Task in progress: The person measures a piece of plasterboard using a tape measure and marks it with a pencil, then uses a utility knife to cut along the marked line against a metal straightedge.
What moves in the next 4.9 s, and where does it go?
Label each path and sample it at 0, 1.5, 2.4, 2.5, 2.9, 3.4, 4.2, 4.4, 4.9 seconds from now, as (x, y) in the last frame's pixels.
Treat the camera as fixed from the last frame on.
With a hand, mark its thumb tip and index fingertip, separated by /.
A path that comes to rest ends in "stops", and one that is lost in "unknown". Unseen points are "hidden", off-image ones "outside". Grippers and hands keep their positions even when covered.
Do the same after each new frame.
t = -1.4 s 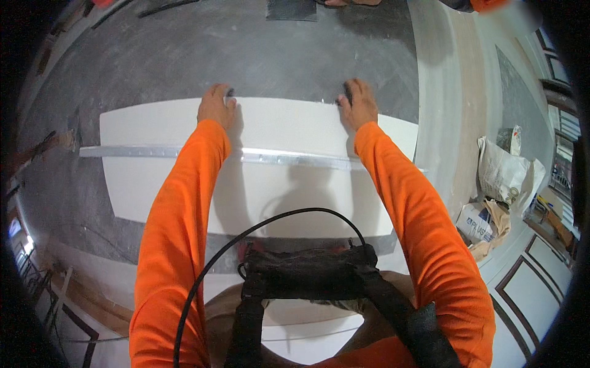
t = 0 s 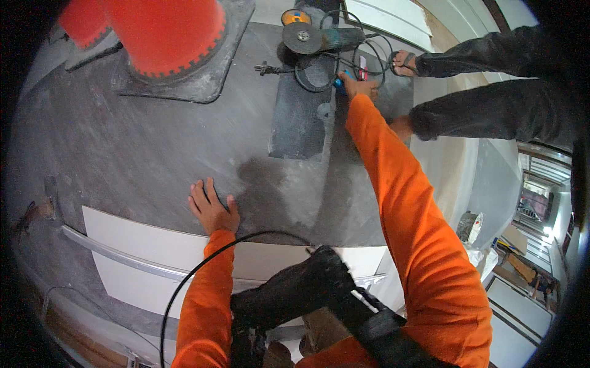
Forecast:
blue tape measure: (340, 81) hidden (205, 276) (178, 265) (182, 278) (168, 276) (166, 292) (160, 299) (171, 299)
red utility knife: (362, 72) (279, 173) (238, 266) (240, 243) (243, 248) (237, 249) (162, 271) (173, 253) (174, 232)
long metal straightedge: (217, 281) (202, 291) (171, 307) (171, 307) (178, 288) (172, 281) stops
left hand: (228, 196)/(209, 179) (195, 280)/(189, 276) (208, 279)/(204, 267) (184, 269)/(174, 255) (187, 277)/(174, 267) (176, 274)/(163, 265) (172, 294)/(159, 283) (165, 299)/(157, 288) (170, 295)/(167, 289)
right hand: (342, 75)/(376, 85) (282, 186)/(287, 160) (228, 268)/(230, 256) (236, 255)/(239, 247) (243, 260)/(245, 251) (234, 256)/(236, 248) (167, 281)/(169, 274) (181, 264)/(186, 256) (179, 247)/(184, 248)

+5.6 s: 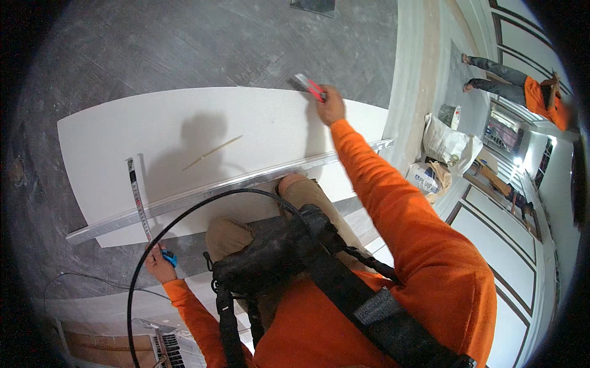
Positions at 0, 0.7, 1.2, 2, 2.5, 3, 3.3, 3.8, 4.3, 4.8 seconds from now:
blue tape measure: (169, 259) (128, 222) (113, 200) (118, 190) (121, 185) (122, 185) (122, 182) (121, 187) stops
red utility knife: (313, 89) (339, 83) (240, 104) (155, 134) (111, 165) stops
left hand: (153, 241)/(159, 238) (111, 201)/(119, 205) (96, 180)/(107, 187) (101, 177)/(111, 185) (103, 175)/(110, 183) (103, 174)/(112, 184) (103, 171)/(112, 180) (102, 175)/(111, 185) stops
right hand: (315, 98)/(317, 87) (335, 89)/(341, 79) (235, 112)/(237, 109) (161, 147)/(158, 131) (119, 170)/(115, 161) (115, 168)/(113, 161) (115, 167)/(113, 160) (116, 168)/(113, 162) stops

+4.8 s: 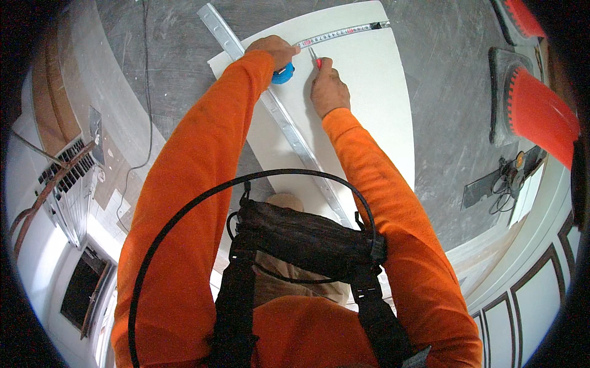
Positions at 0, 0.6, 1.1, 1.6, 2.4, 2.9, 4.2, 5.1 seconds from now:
red utility knife: (318, 63) (316, 63) (316, 63) (316, 63) (316, 63) (317, 61) (313, 57) (341, 94)
right hand: (318, 78)/(325, 65) (318, 75)/(321, 67) (317, 78)/(323, 68) (319, 74)/(322, 68) (319, 75)/(323, 67) (319, 73)/(323, 67) (314, 67)/(320, 67) (343, 102)/(350, 92)

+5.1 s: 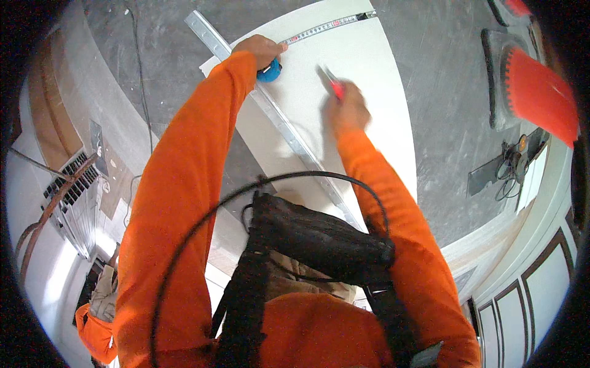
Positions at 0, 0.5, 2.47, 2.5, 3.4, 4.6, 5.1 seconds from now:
blue tape measure: (269, 71) (262, 78) (281, 72) (275, 71) (289, 60) (275, 63) (278, 64)
red utility knife: (336, 87) (385, 139) (386, 133) (385, 133) (321, 55) (381, 20) (388, 35)
left hand: (288, 48)/(274, 61) (280, 53)/(270, 63) (304, 47)/(291, 62) (298, 44)/(284, 60) (297, 40)/(279, 45) (284, 35)/(278, 52) (288, 34)/(279, 51)
right hand: (338, 96)/(344, 85) (388, 138)/(394, 130) (388, 137)/(395, 129) (387, 137)/(394, 128) (317, 62)/(329, 58) (368, 18)/(378, 18) outside

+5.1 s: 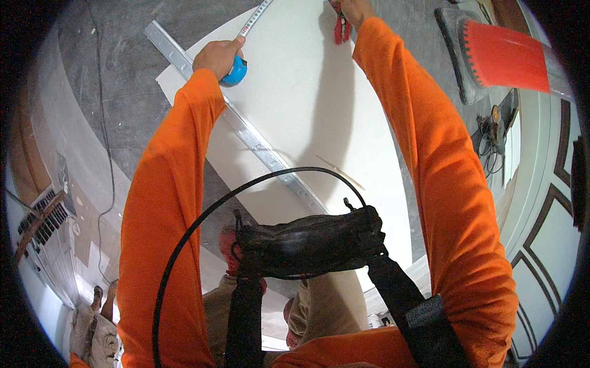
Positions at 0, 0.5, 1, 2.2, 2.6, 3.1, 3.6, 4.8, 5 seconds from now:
blue tape measure: (234, 71) (235, 82) (236, 84) (250, 94) stops
red utility knife: (342, 27) (346, 45) (345, 64) (348, 56) (284, 71) (282, 70) (281, 70) (280, 73) (303, 78)
left hand: (242, 38)/(235, 59) (259, 52)/(241, 72) (255, 55)/(236, 73) (266, 64)/(241, 74) stops
right hand: outside (367, 26)/(350, 26) (359, 45)/(346, 46) (340, 56)/(346, 50) (284, 78)/(292, 77) (283, 79)/(292, 76) (285, 83)/(291, 77) (285, 88)/(291, 79) (304, 94)/(312, 85)

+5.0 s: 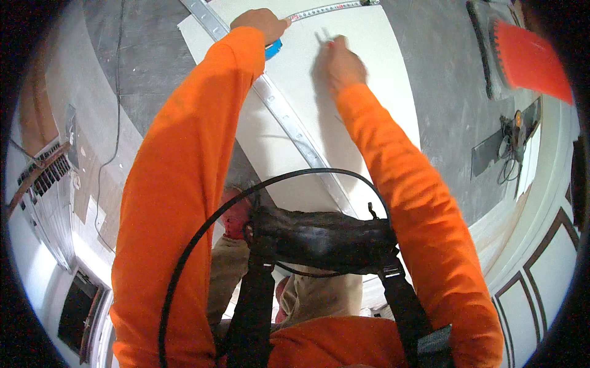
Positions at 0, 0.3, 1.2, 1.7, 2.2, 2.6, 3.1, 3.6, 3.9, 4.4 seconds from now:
blue tape measure: (273, 49) (265, 50) hidden hidden (376, 220) (344, 265) (340, 265) (349, 257) (339, 265) (337, 272)
red utility knife: (329, 40) (404, 149) (401, 144) (383, 233) (352, 252) (353, 268) (409, 281) (365, 271) (364, 273) (362, 281)
long metal straightedge: (297, 133) (297, 133) (297, 133) (297, 133) (339, 216) (325, 265) stops
left hand: (290, 21)/(265, 29) (298, 30)/(272, 31) (282, 186)/(276, 175) (292, 203)/(295, 188) (383, 237)/(396, 212) (347, 275)/(378, 253) (357, 251)/(349, 248) (364, 253)/(356, 256) (353, 260)/(346, 265) (351, 268)/(341, 267)
right hand: (329, 56)/(337, 49) (404, 149)/(411, 141) (399, 145)/(406, 137) (381, 239)/(382, 234) (349, 250)/(358, 246) (356, 265)/(351, 260) (422, 277)/(415, 277) (376, 273)/(373, 271) (376, 274)/(371, 272) (374, 282)/(373, 280)

